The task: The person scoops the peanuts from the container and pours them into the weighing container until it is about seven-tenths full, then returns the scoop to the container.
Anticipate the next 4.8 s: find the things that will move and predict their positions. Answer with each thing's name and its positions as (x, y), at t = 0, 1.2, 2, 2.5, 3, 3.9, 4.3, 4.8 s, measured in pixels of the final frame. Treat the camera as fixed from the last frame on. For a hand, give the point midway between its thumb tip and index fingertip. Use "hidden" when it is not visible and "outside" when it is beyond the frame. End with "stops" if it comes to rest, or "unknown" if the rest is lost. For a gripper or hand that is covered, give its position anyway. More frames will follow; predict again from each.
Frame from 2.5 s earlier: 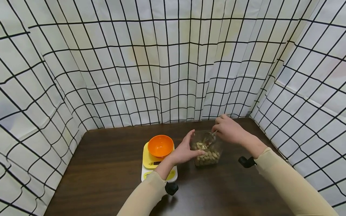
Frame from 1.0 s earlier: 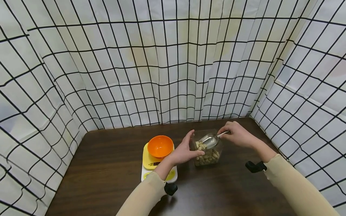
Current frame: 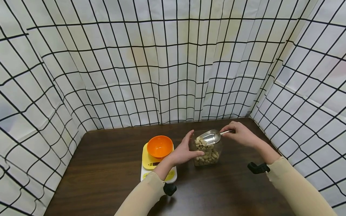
metal scoop: (213, 137) (218, 135) (213, 129) (196, 128) (180, 131) (176, 133) (182, 129) (214, 126)
scoopful of peanuts: (201, 142) (205, 138) (199, 132) (182, 131) (169, 137) (160, 150) stops
left hand: (191, 140) (190, 138) (156, 134) (146, 143) (149, 146) (150, 147) (150, 144) (172, 138)
right hand: (214, 133) (220, 131) (215, 125) (199, 125) (182, 127) (177, 128) (185, 126) (217, 123)

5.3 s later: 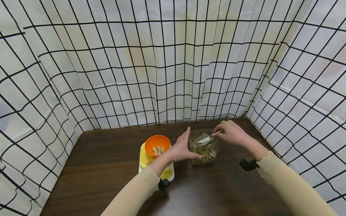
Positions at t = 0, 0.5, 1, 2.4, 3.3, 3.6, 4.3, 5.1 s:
metal scoop: (207, 139) (214, 137) (208, 137) (207, 141) (210, 140) (211, 136) (213, 134) (204, 127)
scoopful of peanuts: hidden hidden hidden hidden (202, 144) (203, 142) (205, 139) (197, 130)
left hand: (188, 140) (189, 140) (189, 140) (190, 140) (189, 140) (189, 140) (189, 140) (161, 131)
right hand: (208, 134) (211, 130) (203, 132) (204, 137) (209, 134) (211, 131) (215, 129) (208, 124)

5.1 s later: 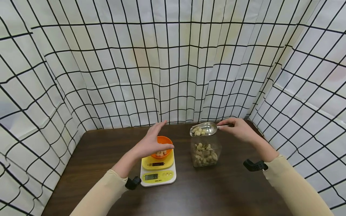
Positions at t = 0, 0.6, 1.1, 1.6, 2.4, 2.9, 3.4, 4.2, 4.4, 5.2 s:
metal scoop: (207, 128) (188, 130) (176, 134) (175, 136) (207, 128) (214, 134) (210, 139) (208, 142) stops
scoopful of peanuts: (200, 131) (180, 133) (169, 138) (157, 149) hidden hidden hidden hidden hidden hidden
left hand: (164, 133) (148, 143) (150, 147) (150, 147) (160, 140) (184, 142) (190, 142) stops
right hand: (211, 126) (193, 127) (179, 131) (177, 131) (210, 124) (214, 129) (207, 132) (204, 137) (205, 138) (210, 138)

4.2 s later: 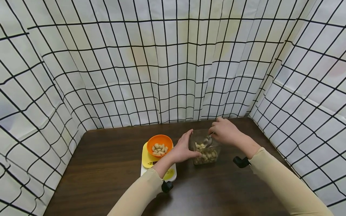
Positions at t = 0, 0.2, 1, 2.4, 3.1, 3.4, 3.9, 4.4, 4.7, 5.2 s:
metal scoop: (208, 140) (208, 141) (210, 141) (212, 136) (213, 130) (206, 129) (189, 130) (178, 133) (175, 133) (180, 130)
scoopful of peanuts: hidden hidden (201, 146) (202, 140) (204, 133) (196, 133) (180, 134) (169, 138) (159, 147) (159, 148)
left hand: (190, 140) (190, 140) (190, 140) (190, 140) (187, 136) (171, 133) (149, 141) (148, 146) stops
right hand: (204, 135) (204, 136) (209, 136) (214, 131) (216, 127) (210, 126) (194, 127) (181, 129) (178, 128) (184, 125)

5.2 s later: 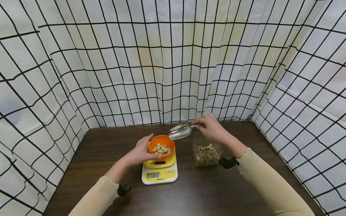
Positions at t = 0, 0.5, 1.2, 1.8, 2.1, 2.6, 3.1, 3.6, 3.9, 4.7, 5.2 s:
metal scoop: (183, 130) (209, 125) (213, 135) (211, 139) (208, 141) (211, 138) (213, 138) (213, 138) (216, 137) (218, 131) (211, 126)
scoopful of peanuts: hidden hidden hidden hidden hidden (202, 143) (203, 142) (204, 142) (205, 140) (206, 133) (199, 128)
left hand: (151, 144) (165, 138) (188, 143) (192, 141) stops
right hand: (187, 126) (212, 122) (215, 129) (209, 133) (206, 136) (210, 132) (214, 133) (214, 134) (218, 132) (221, 128) (214, 125)

